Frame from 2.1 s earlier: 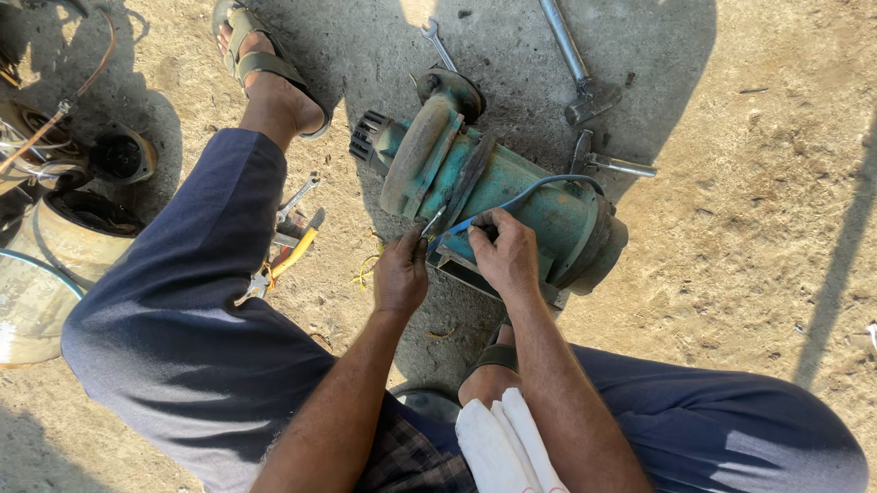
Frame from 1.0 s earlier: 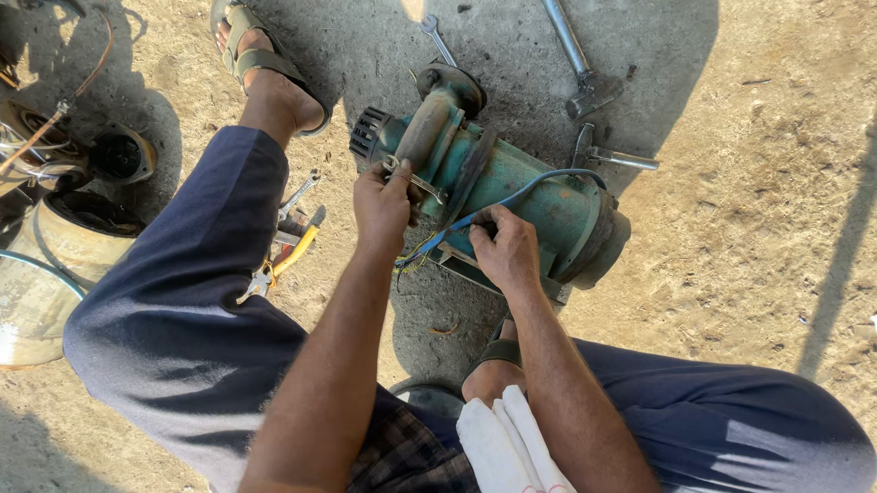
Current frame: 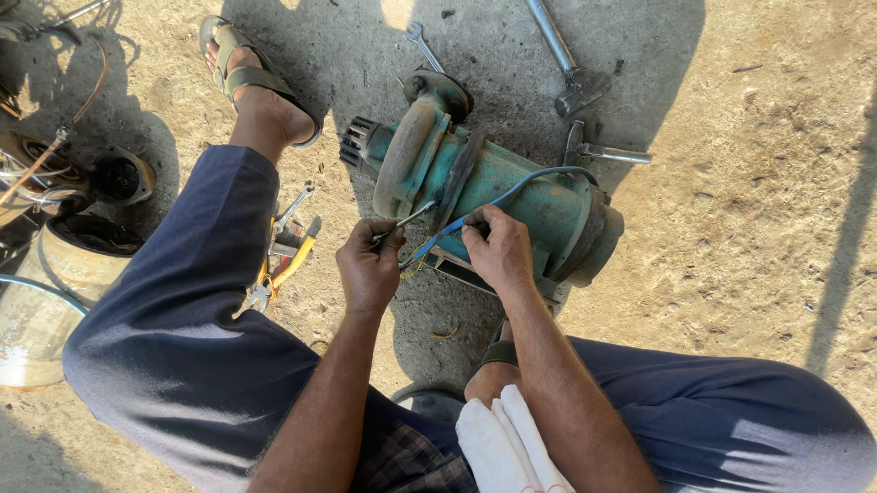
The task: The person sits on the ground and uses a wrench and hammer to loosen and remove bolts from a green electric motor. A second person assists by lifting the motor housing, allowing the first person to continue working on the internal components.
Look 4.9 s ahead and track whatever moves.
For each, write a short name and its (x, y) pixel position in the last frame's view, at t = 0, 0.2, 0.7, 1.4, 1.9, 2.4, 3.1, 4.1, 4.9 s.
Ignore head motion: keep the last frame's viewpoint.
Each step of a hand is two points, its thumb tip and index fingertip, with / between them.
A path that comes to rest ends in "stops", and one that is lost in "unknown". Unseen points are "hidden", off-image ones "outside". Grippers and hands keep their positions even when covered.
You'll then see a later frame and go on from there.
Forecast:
small steel wrench: (408, 219) (415, 219) (425, 224) (434, 156) (420, 181) (506, 226) (496, 222) (479, 231) (462, 254)
green electric pump motor: (488, 186) (488, 186) (488, 186) (488, 186) (488, 186) (488, 186) (493, 191) (488, 195) (481, 204)
left hand: (401, 230)/(398, 229) (403, 233)/(401, 234) (413, 241)/(409, 242) (443, 159)/(435, 143) (403, 171)/(401, 160) (509, 228)/(505, 194) (436, 203)/(428, 216) (437, 204)/(431, 221) (429, 219)/(422, 236)
right hand: (467, 227)/(468, 222) (468, 226)/(469, 224) (468, 228)/(469, 222) (466, 228)/(468, 224) (457, 230)/(464, 215) (459, 220)/(461, 210) (476, 210)/(472, 216) (460, 219)/(458, 222) (444, 241)/(444, 243)

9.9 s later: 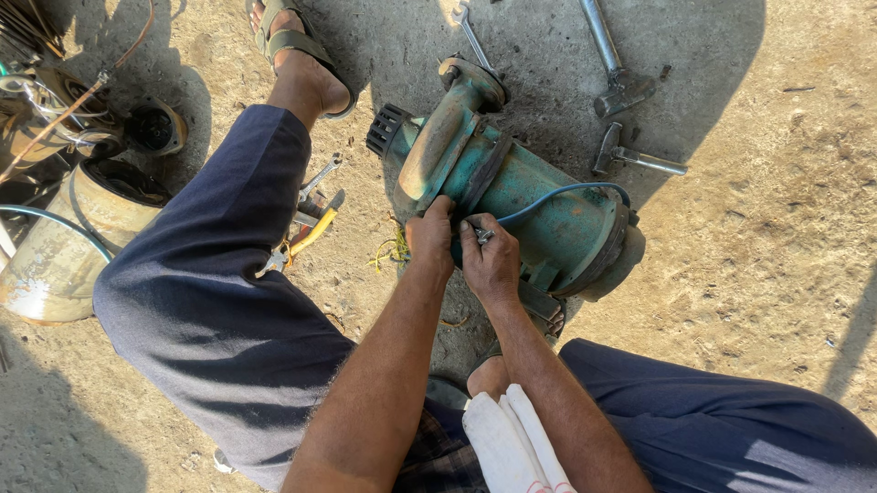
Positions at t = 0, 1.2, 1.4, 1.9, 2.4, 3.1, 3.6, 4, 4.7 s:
small steel wrench: (481, 236) (483, 235) (482, 235) (482, 235) (556, 178) (520, 115) (524, 109) (529, 106) (522, 103)
small metal hammer: (630, 155) (630, 155) (630, 155) (630, 155) (630, 155) (630, 155) (630, 155) (614, 158) (557, 109)
green electric pump motor: (506, 188) (506, 188) (505, 187) (503, 187) (501, 200) (507, 211) stops
left hand: (450, 203)/(452, 212) (448, 204)/(444, 214) (450, 197)/(441, 210) (445, 204)/(445, 210) (387, 210)/(369, 200) (478, 167)/(490, 113) (507, 170)/(499, 119) (512, 168)/(505, 127) (507, 161)/(502, 125)
right hand: (466, 222)/(464, 227) (466, 223)/(465, 227) (466, 223)/(465, 229) (466, 224)/(465, 227) (537, 170)/(531, 169) (510, 105)/(507, 129) (598, 113)/(601, 109) (618, 178)/(638, 156) (578, 142)/(591, 108)

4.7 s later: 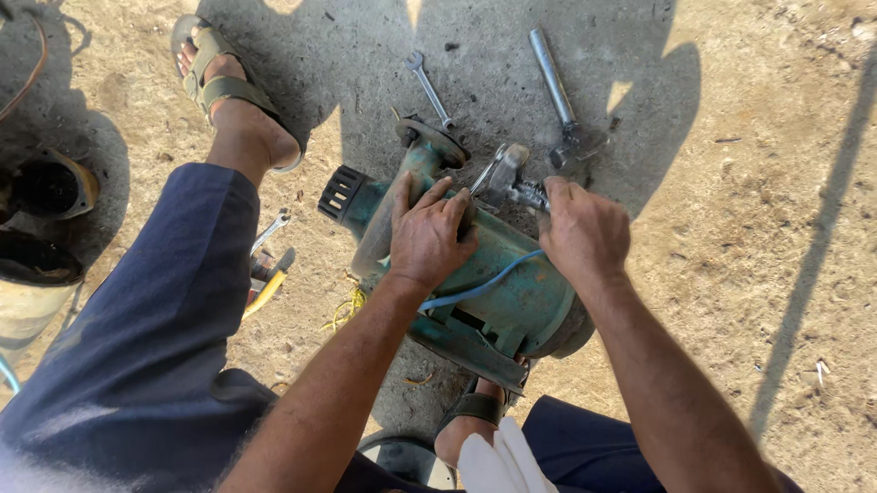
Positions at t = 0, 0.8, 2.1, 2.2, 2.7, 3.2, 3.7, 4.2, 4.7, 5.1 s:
small steel wrench: (486, 173) (505, 176) (484, 174) (480, 181) (479, 176) (482, 182) (485, 187) (461, 216) (440, 214) (438, 230)
small metal hammer: (523, 186) (578, 143) (537, 99) (578, 96) (539, 128) (561, 186) (590, 214) (584, 213) (580, 211) (579, 208)
left hand: (470, 230)/(465, 193) (479, 235)/(473, 195) (490, 185)/(480, 177) (495, 187)/(480, 183) (490, 180)/(477, 183) (493, 213)/(479, 194) (475, 197)/(495, 162) (441, 226)/(458, 171) (440, 200)/(439, 184) (424, 242)/(418, 225)
right hand: (541, 214)/(555, 185) (577, 158)/(608, 134) (522, 140)/(540, 139) (551, 144)/(575, 124) (524, 174)/(555, 128) (542, 215)/(563, 194) (561, 227)/(563, 227) (555, 227)/(559, 223) stops

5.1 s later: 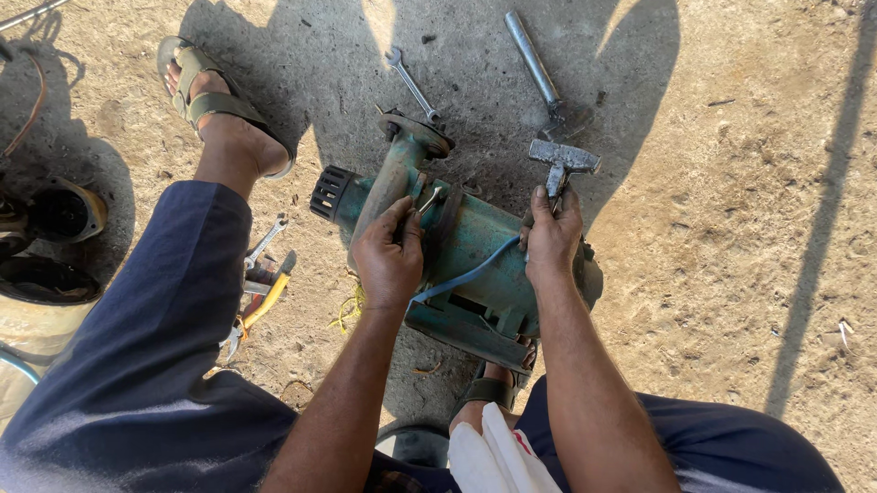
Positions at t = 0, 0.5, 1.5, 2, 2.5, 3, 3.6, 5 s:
small steel wrench: (426, 204) (425, 196) (426, 185) (416, 186) (433, 185) (447, 180) (462, 150) (475, 143)
small metal hammer: (560, 167) (562, 169) (566, 166) (564, 168) (565, 168) (572, 153) (569, 155) (562, 40)
left hand: (414, 216)/(408, 202) (418, 200)/(414, 187) (398, 179)/(406, 142) (394, 180)/(403, 145) (428, 188)/(433, 160) (449, 190)/(448, 163) (474, 146)/(475, 121) (482, 161)/(477, 144)
right hand: (540, 191)/(548, 183) (541, 189)/(547, 183) (543, 189)/(553, 179) (542, 189)/(551, 182) (544, 187)/(550, 178) (556, 173)/(558, 170) (553, 175)/(558, 167) (566, 91)/(602, 32)

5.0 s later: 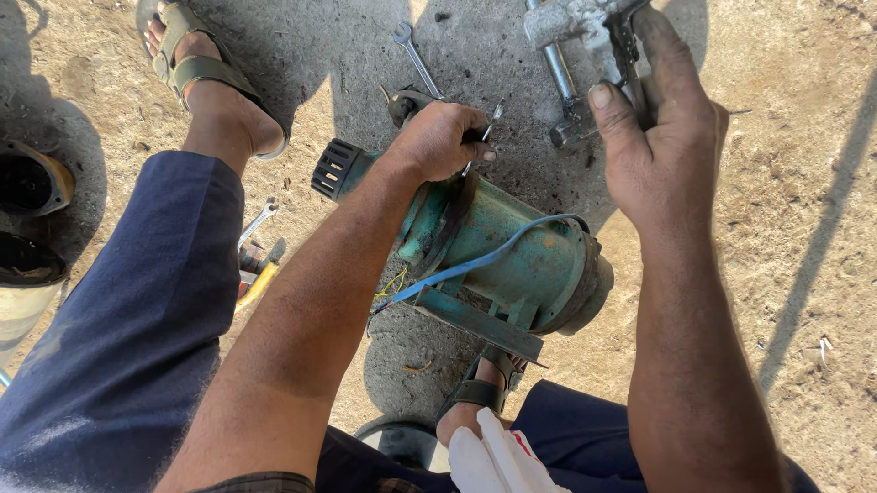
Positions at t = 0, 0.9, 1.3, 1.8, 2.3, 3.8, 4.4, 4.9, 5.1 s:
small steel wrench: (484, 137) (486, 131) (488, 131) (494, 128) (496, 131) (497, 127) (494, 123) stops
small metal hammer: (598, 34) (681, 10) (662, 15) (705, 13) (558, 74) (547, 89) (612, 68) (565, 91) (582, 106)
left hand: (491, 157)/(485, 137) (492, 162)/(483, 142) (492, 160)/(484, 141) (494, 155)/(487, 136) (500, 154)/(494, 132) (503, 148)/(496, 131) (498, 148)/(492, 132) (494, 137)/(483, 131) (499, 139)/(480, 131)
right hand: (596, 90)/(642, 29) (595, 89)/(618, 28) (588, 83)/(608, 28) (657, 3)/outside (555, 108)/(574, 35) (568, 124)/(592, 66) (585, 119)/(625, 80) (553, 132)/(586, 84) (579, 143)/(603, 116)

